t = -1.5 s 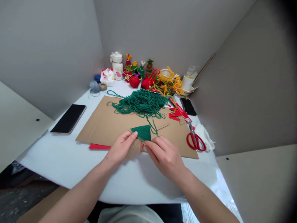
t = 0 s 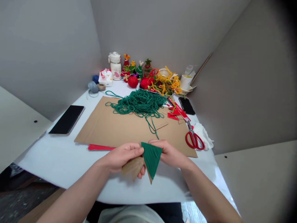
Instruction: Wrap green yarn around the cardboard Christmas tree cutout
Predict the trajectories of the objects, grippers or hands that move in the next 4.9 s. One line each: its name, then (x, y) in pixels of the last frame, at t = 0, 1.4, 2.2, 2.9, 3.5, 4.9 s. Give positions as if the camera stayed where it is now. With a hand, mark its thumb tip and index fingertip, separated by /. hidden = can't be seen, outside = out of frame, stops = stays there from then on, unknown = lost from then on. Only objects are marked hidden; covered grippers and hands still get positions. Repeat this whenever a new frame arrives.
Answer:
cardboard tree cutout wrapped in green yarn: (145, 159) (148, 164) (148, 165) (141, 147) (140, 142) (144, 151)
left hand: (144, 148)/(145, 160) (148, 160)/(145, 169) (148, 159)/(145, 166) (143, 147)/(144, 152) (138, 135)/(137, 144) (142, 143)/(144, 152)
right hand: (149, 152)/(149, 158) (149, 146)/(149, 150) (148, 145)/(148, 149) (144, 149)/(142, 149) (148, 152)/(142, 146) (151, 153)/(151, 157)

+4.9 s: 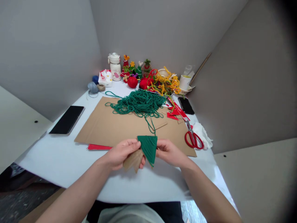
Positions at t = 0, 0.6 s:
cardboard tree cutout wrapped in green yarn: (143, 151) (148, 169)
left hand: (141, 142)/(143, 151) (151, 163)/(149, 173)
right hand: (150, 152)/(150, 156) (146, 149)/(146, 150)

